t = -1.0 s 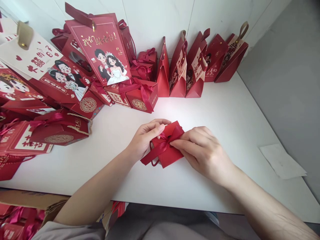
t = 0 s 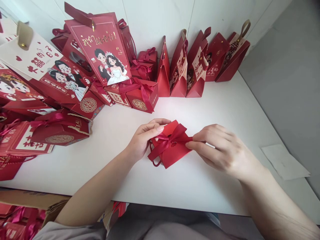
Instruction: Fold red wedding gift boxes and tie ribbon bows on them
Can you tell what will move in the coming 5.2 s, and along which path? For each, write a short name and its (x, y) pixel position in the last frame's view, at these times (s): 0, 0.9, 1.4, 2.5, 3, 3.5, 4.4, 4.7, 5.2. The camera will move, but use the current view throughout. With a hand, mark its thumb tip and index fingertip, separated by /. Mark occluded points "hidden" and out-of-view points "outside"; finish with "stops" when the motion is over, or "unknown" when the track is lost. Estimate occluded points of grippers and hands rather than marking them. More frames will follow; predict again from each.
left hand: (164, 127)/(167, 135) (164, 129)/(159, 142) (164, 128)/(160, 142) (167, 131)/(163, 143) (166, 128)/(167, 139) (166, 128)/(171, 136) (165, 130)/(167, 142) (166, 131)/(161, 144) (169, 132)/(159, 145)
right hand: (198, 145)/(190, 147) (194, 155)/(202, 165) (196, 149)/(211, 157) (177, 148)/(179, 145) (181, 146)/(176, 148) (182, 149)/(174, 151) (192, 148)/(205, 167) (193, 158)/(198, 167) (196, 157)/(203, 164)

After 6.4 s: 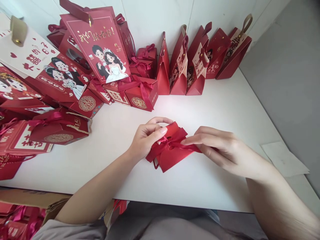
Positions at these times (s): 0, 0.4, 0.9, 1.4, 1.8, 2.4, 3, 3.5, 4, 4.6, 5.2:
red gift box with ribbon bow and cord handle: (171, 147) (171, 147) (168, 143) (168, 142) (168, 142) (169, 139) (169, 142) (170, 145) (173, 148) stops
left hand: (168, 129)/(162, 145) (167, 128)/(162, 144) (162, 123)/(158, 140) (163, 124)/(158, 141) (163, 124)/(159, 140) (161, 122)/(159, 138) (161, 123)/(162, 138) (157, 122)/(156, 143) (168, 137)/(160, 150) (168, 136)/(156, 148) (168, 138)/(158, 147)
right hand: (200, 146)/(184, 147) (202, 144)/(183, 147) (193, 151)/(180, 144) (184, 146)/(181, 146) (184, 142)/(186, 150) (182, 146)/(190, 158) (187, 140)/(204, 157) (191, 138)/(196, 155) (189, 136)/(180, 134) (190, 133)/(189, 142) (186, 146)/(193, 153)

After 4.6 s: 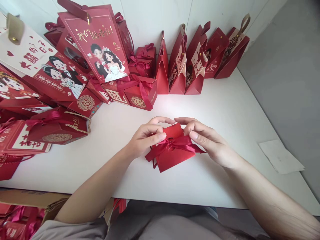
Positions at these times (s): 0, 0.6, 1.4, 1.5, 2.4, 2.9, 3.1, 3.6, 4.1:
red gift box with ribbon bow and cord handle: (172, 147) (171, 147) (170, 146) (169, 146) (172, 151) (170, 150) (170, 150) (175, 123) (174, 114)
left hand: (167, 135)/(155, 146) (167, 136)/(157, 146) (163, 136)/(155, 145) (162, 136)/(155, 145) (173, 141)/(153, 141) (169, 137)/(155, 140) (162, 128)/(156, 128) (147, 126)/(152, 104) (169, 127)/(161, 98)
right hand: (188, 132)/(188, 141) (185, 144)/(191, 151) (184, 141)/(192, 153) (185, 141)/(192, 153) (179, 119)/(178, 139) (187, 109)/(172, 120) (207, 151)/(179, 110) (185, 140)/(199, 96) (181, 130)/(188, 97)

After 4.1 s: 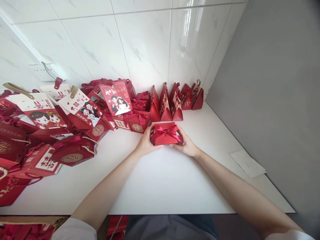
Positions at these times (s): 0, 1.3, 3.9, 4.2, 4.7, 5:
left hand: (163, 145)/(156, 124) (158, 136)/(157, 128) (153, 131)/(158, 124) unknown
right hand: (171, 145)/(173, 123) (172, 144)/(174, 128) (172, 146)/(174, 126) (172, 145)/(174, 126) (169, 143)/(178, 126) (171, 143)/(179, 126)

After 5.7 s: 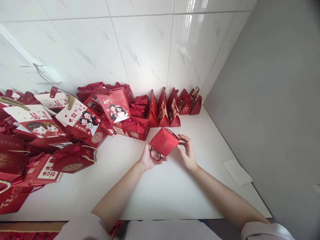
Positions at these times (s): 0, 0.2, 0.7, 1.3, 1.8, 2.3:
red gift box with ribbon bow and cord handle: (164, 142) (164, 142) (164, 143) (159, 152) (160, 149) (158, 153)
left hand: (152, 140)/(167, 146) (152, 140)/(168, 146) (151, 140)/(162, 143) (149, 157)/(153, 136) (151, 144)/(151, 138) (145, 139)/(147, 142)
right hand: (178, 145)/(179, 136) (178, 145)/(177, 139) (180, 147)/(176, 141) (174, 150)/(173, 144) (174, 155)/(175, 154) (178, 149)/(177, 152)

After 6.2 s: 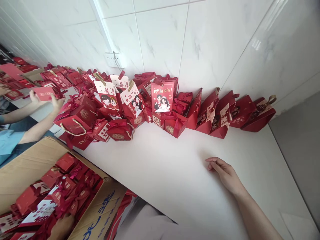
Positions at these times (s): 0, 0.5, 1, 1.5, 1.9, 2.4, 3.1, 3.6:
small red gift box with bow and gold emblem: (174, 125) (174, 125) (174, 125) (176, 123) (184, 132) (191, 138) (193, 152) (192, 153)
right hand: (212, 161)/(207, 162) (211, 160)/(206, 161) (211, 159)/(206, 160) (210, 158)/(205, 159) (210, 157)/(205, 159) (210, 156)/(205, 156) (211, 151)/(206, 148) (204, 145)/(202, 141)

